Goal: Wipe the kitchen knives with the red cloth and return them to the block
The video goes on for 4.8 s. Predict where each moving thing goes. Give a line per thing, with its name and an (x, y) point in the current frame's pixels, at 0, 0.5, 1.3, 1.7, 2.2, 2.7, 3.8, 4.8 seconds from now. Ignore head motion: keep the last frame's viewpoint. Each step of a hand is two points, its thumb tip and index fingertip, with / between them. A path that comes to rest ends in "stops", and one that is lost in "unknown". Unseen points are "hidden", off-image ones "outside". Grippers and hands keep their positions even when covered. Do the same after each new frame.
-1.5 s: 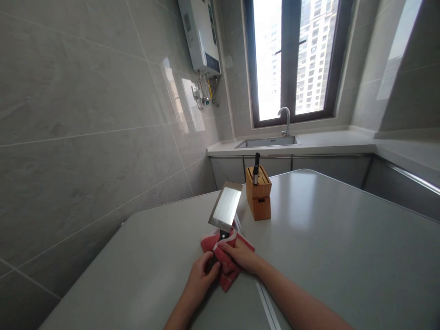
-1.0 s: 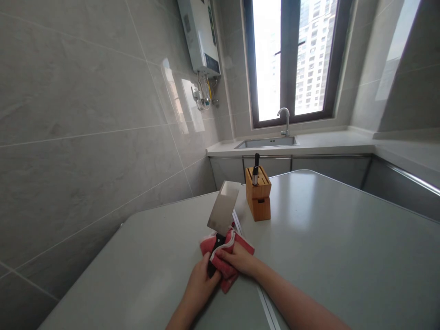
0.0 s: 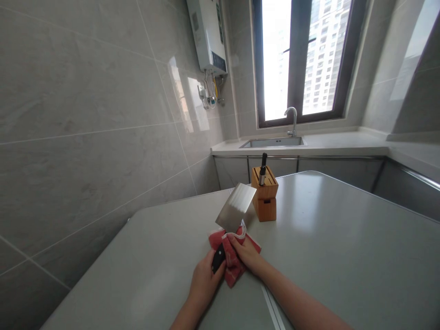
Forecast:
left hand: (224, 261)/(224, 254) (223, 260)/(224, 256) (222, 258)/(226, 252) (216, 255)/(222, 258) (220, 258)/(225, 265) (223, 259)/(229, 256) (215, 254)/(222, 264) (220, 257)/(226, 265)
right hand: (230, 233)/(223, 236) (223, 246)/(222, 238) (222, 250)/(220, 243) (228, 235)/(224, 234) (221, 256)/(219, 250) (225, 246)/(224, 237) (217, 269)/(216, 251) (228, 234)/(226, 235)

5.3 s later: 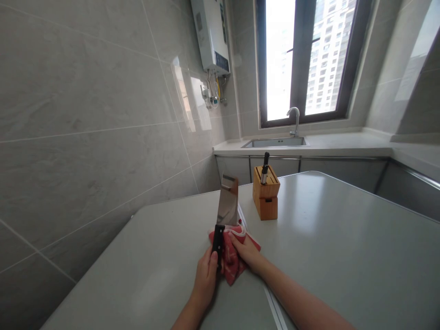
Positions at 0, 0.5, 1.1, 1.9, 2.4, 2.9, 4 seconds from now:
steel cleaver with black handle: (225, 213) (228, 214) (230, 215) (226, 212) (228, 213) (221, 210) (282, 143)
left hand: (218, 251)/(223, 258) (219, 252)/(225, 249) (219, 251)/(225, 262) (215, 251)/(220, 263) (216, 251)/(221, 264) (210, 251)/(217, 259) (238, 178)/(238, 155)
right hand: (229, 233)/(226, 232) (222, 256)/(220, 240) (229, 234)/(227, 233) (231, 232)/(229, 228) (237, 227)/(234, 225) (239, 224)/(234, 223) (227, 247)/(227, 238)

